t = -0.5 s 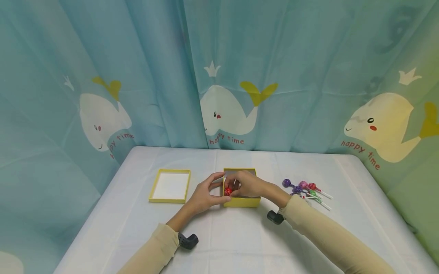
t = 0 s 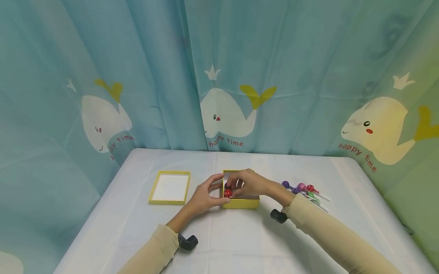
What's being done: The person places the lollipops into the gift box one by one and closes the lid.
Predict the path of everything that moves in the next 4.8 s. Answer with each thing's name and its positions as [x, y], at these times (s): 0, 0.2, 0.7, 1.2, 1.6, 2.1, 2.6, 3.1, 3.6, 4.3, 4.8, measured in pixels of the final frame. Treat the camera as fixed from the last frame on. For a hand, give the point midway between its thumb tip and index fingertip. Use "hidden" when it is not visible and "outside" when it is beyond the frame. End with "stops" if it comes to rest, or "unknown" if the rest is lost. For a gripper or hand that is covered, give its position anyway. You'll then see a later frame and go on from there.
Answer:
right hand: [230, 193] [233, 189] [250, 177] [267, 175] [284, 177] [300, 179] [307, 184] [308, 187] stops

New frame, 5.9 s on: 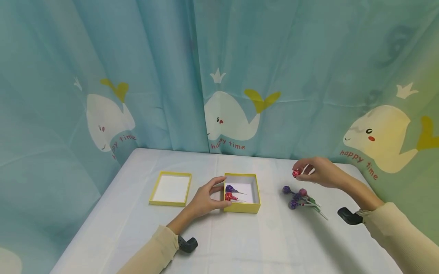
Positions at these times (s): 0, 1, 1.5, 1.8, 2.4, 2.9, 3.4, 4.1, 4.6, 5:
red lollipop: [296, 173] [263, 169] [246, 175] [241, 177] [233, 186] [231, 188] stops
right hand: [296, 178] [261, 172] [243, 179] [239, 181] [232, 189] [229, 191] [229, 190] [228, 190] [230, 189] [241, 184]

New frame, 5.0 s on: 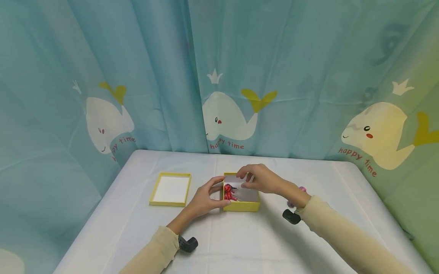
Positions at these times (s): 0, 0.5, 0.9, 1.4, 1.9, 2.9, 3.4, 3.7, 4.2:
right hand: [240, 183] [269, 178] [287, 182] [294, 188] [294, 194] [296, 197] [295, 197] [295, 197] [292, 191]

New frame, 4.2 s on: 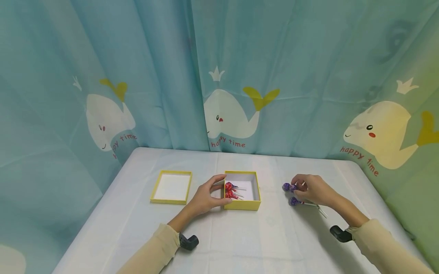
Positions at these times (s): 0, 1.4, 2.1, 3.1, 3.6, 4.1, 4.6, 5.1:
purple lollipop: [293, 188] [245, 174] [235, 178] [235, 181] stops
right hand: [293, 190] [245, 177] [234, 180] [233, 182] [234, 184] [234, 184] [237, 182] [249, 177]

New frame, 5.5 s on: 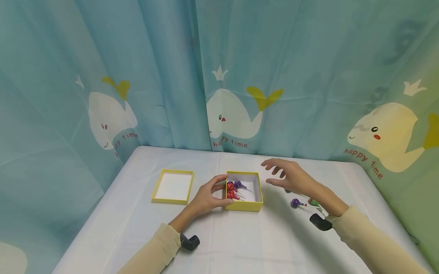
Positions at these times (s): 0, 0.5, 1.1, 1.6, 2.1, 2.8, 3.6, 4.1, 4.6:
purple lollipop: [295, 203] [295, 203] [295, 203] [295, 202] [295, 202] [295, 201] [291, 186] [284, 176] [271, 172]
right hand: [264, 175] [277, 180] [288, 196] [292, 204] [294, 205] [294, 205] [291, 191] [283, 180] [270, 177]

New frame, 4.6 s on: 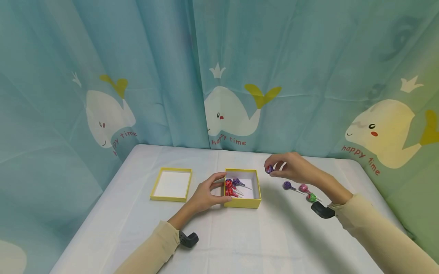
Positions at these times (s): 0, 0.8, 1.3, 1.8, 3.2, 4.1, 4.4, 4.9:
purple lollipop: [269, 169] [241, 172] [237, 182] [237, 187] [238, 191] stops
right hand: [268, 174] [240, 175] [236, 186] [236, 192] [236, 195] [245, 179] [255, 176] [267, 174]

